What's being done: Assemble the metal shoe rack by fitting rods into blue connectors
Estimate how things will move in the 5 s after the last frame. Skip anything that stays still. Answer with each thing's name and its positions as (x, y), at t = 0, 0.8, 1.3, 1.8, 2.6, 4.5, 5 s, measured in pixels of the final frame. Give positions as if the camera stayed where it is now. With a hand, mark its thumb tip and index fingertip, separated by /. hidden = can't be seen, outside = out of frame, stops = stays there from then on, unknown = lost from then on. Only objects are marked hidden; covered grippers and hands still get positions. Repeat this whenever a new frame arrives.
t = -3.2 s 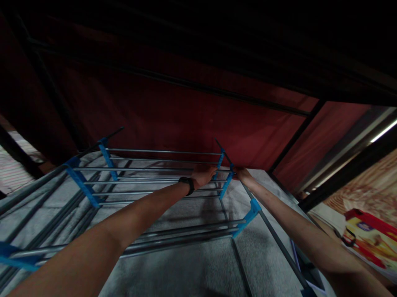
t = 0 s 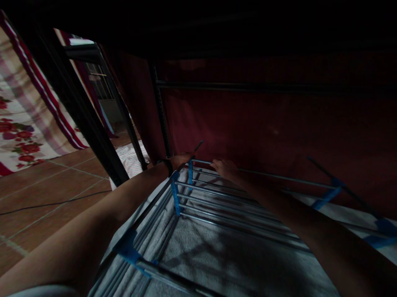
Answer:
metal shoe rack with blue connectors: (245, 216) (247, 220) (246, 239) (250, 271) (262, 271) (268, 286) (268, 286)
silver metal rod: hidden hidden hidden hidden hidden (134, 244) (142, 296)
right hand: (211, 165)/(214, 167) (211, 166)/(212, 168) (253, 177)/(246, 166) outside outside unknown

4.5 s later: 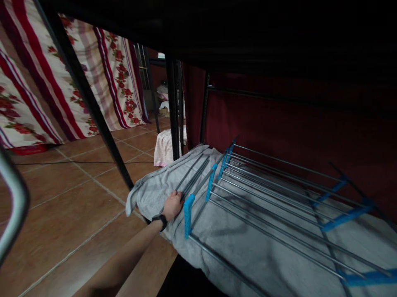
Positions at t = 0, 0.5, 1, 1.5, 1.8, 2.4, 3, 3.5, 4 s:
silver metal rod: (188, 183) (200, 200) (218, 228) (253, 279) (250, 281) (249, 278) (252, 276) stops

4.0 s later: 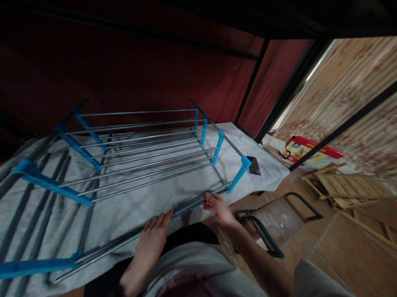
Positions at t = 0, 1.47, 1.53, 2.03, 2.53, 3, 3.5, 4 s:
metal shoe rack with blue connectors: (157, 166) (157, 166) (157, 166) (157, 166) (157, 166) (164, 170) stops
left hand: (157, 229)/(172, 211) (172, 223)/(178, 212) (172, 223)/(177, 213) (174, 219)/(177, 210) (176, 228)/(183, 218) (55, 283)/(38, 274) unknown
right hand: (208, 194)/(208, 199) (183, 209)/(181, 215) (174, 208)/(173, 212) (98, 246)/(93, 247) (60, 279)/(55, 270) (55, 283)/(47, 275) (60, 272)/(45, 275) (62, 269)/(57, 272)

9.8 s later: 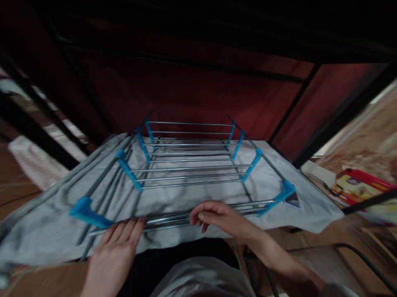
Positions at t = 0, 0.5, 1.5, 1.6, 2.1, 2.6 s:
right hand: (199, 215)/(191, 221) (137, 213)/(127, 218) (108, 235)/(104, 235) (107, 235)/(101, 234) (111, 227)/(101, 228) (114, 227)/(107, 228)

